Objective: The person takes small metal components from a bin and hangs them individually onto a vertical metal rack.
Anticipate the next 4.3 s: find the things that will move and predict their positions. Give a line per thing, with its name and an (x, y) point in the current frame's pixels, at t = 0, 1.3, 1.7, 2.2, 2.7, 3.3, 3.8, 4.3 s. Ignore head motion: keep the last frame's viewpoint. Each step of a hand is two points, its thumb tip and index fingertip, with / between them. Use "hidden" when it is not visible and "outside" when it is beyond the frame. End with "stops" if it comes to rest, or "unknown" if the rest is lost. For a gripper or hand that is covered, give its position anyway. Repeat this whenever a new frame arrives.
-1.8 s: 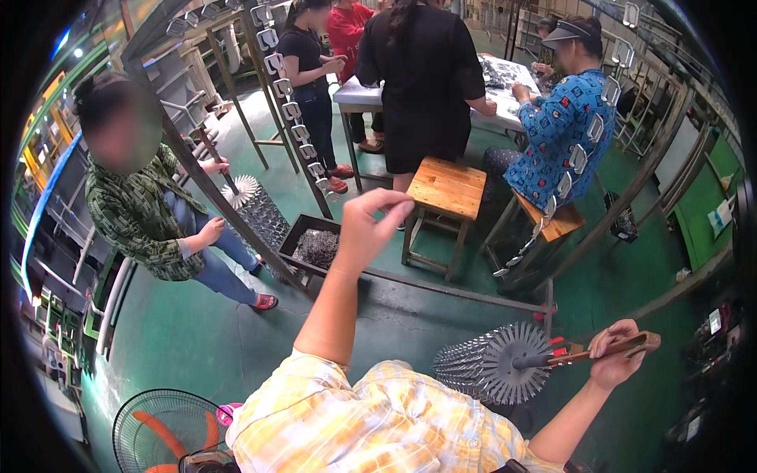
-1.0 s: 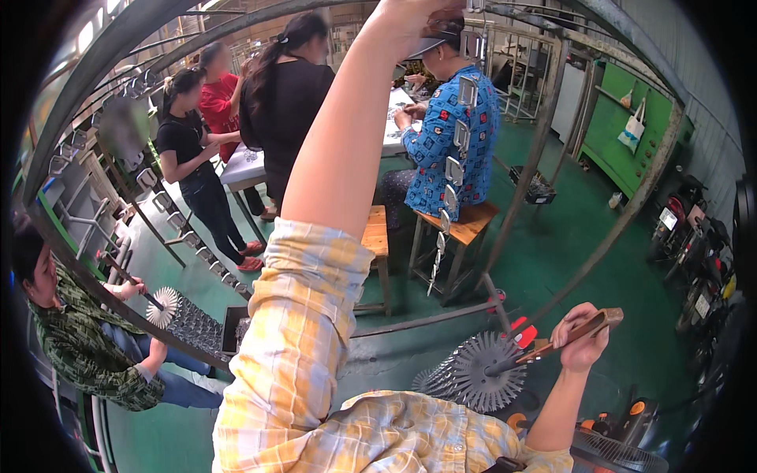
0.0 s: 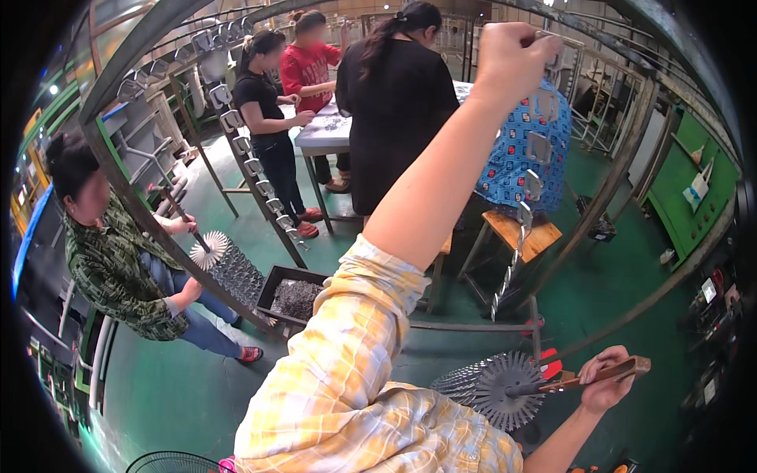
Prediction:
string of metal buckles: (536, 166) (204, 174) (218, 141) (196, 177) (214, 178) (236, 196) (231, 195) (248, 189)
spiked cylindrical metal rack with copper hook: (504, 390) (494, 385) (492, 386) (489, 386) (481, 388) (470, 391) stops
left hand: (558, 46)/(549, 49) (162, 41)/(152, 51) (162, 37)/(149, 46) (158, 52)/(143, 61) (199, 263)/(198, 263) (302, 273)/(289, 271) (284, 285)/(279, 281) (280, 277)/(280, 280)
right hand: (636, 378)/(606, 357) (645, 371)/(614, 351) (647, 373)/(617, 348) (647, 375)/(615, 350) (653, 376)/(619, 348) (653, 367)/(618, 338) (648, 367)/(615, 333) (654, 356)/(622, 325)

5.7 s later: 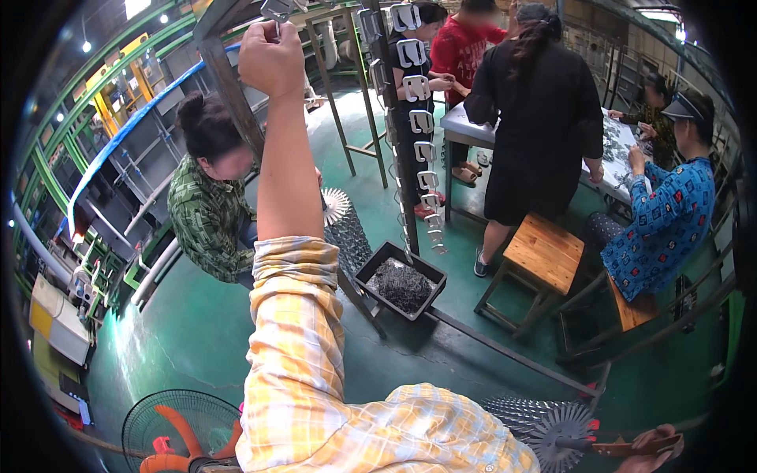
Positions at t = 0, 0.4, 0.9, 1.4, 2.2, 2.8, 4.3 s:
string of metal buckles: (290, 9) (293, 5) (293, 6) (294, 17) (311, 2) (310, 1) (306, 69)
left hand: (285, 26)/(277, 31) (290, 24)/(283, 33) (307, 32)/(295, 37) outside (306, 22)/(294, 18) (317, 23)/(305, 21) (434, 375)/(428, 374)

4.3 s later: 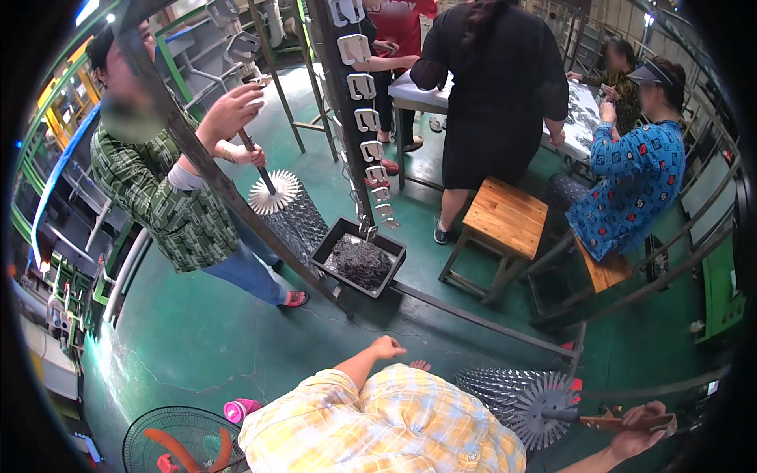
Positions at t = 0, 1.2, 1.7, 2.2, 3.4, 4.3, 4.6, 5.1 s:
string of metal buckles: (242, 47) (242, 47) (242, 47) (242, 47) (242, 47) outside outside outside
left hand: (404, 352)/(399, 351) (397, 356)/(394, 354) (394, 355)/(390, 355) (395, 354)/(392, 354) (375, 82)/(377, 56) outside outside outside

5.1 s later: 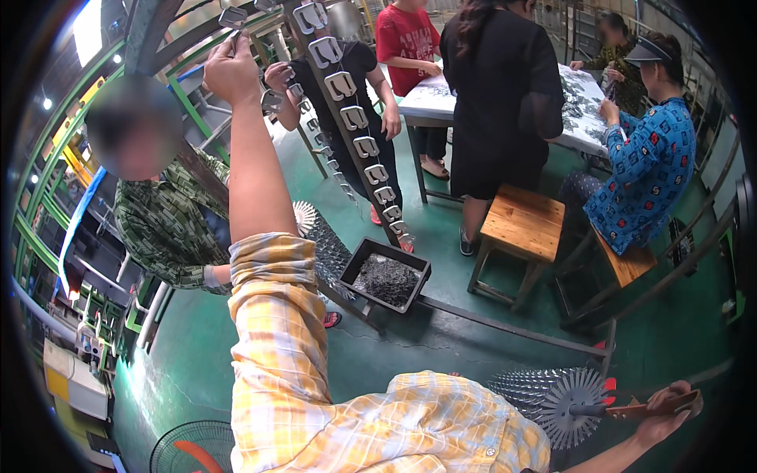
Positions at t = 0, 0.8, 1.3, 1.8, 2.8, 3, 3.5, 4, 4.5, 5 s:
string of metal buckles: (242, 17) (254, 20) (253, 17) (283, 71) (294, 62) (299, 63) (292, 67) (296, 66) (310, 64) (335, 65)
left hand: (247, 34)/(240, 37) (254, 31)/(231, 34) (231, 12)/(221, 24) (269, 19)/(255, 28) (271, 29)/(253, 29) (274, 16)/(262, 11) outside/(243, 4) (271, 1)/(264, 10) (293, 20)/(286, 24) (319, 18)/(314, 23)

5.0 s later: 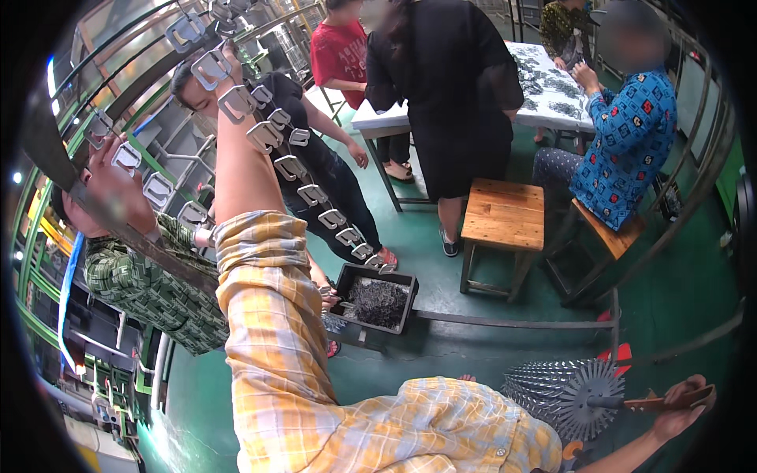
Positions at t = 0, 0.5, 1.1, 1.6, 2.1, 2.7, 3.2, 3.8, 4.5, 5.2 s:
string of metal buckles: (263, 97) (267, 93) (277, 90) (281, 84) (268, 100) (263, 100) (234, 104) (270, 98) (266, 97) (275, 96)
left hand: (236, 49)/(233, 56) (234, 35)/(235, 39) (235, 37)/(234, 38) (240, 36)/(241, 36) (233, 20)/(228, 22) (207, 28)/(205, 29) (190, 41)/(191, 40) (230, 31)/(229, 39) (238, 22)/(234, 27) (240, 20)/(234, 22)

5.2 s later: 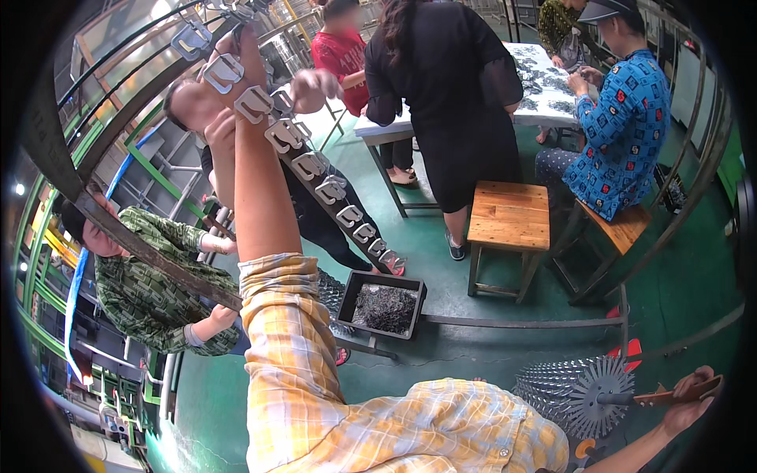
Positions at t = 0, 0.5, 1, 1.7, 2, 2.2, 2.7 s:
string of metal buckles: (284, 104) (301, 131) (298, 128) (305, 141) (307, 150) (313, 156) (313, 156)
left hand: (247, 30)/(241, 33) (250, 32)/(246, 32) (251, 27)/(247, 30) (260, 42)/(254, 44) (254, 38)/(239, 37) (254, 45)/(239, 39) (224, 168)/(226, 155)

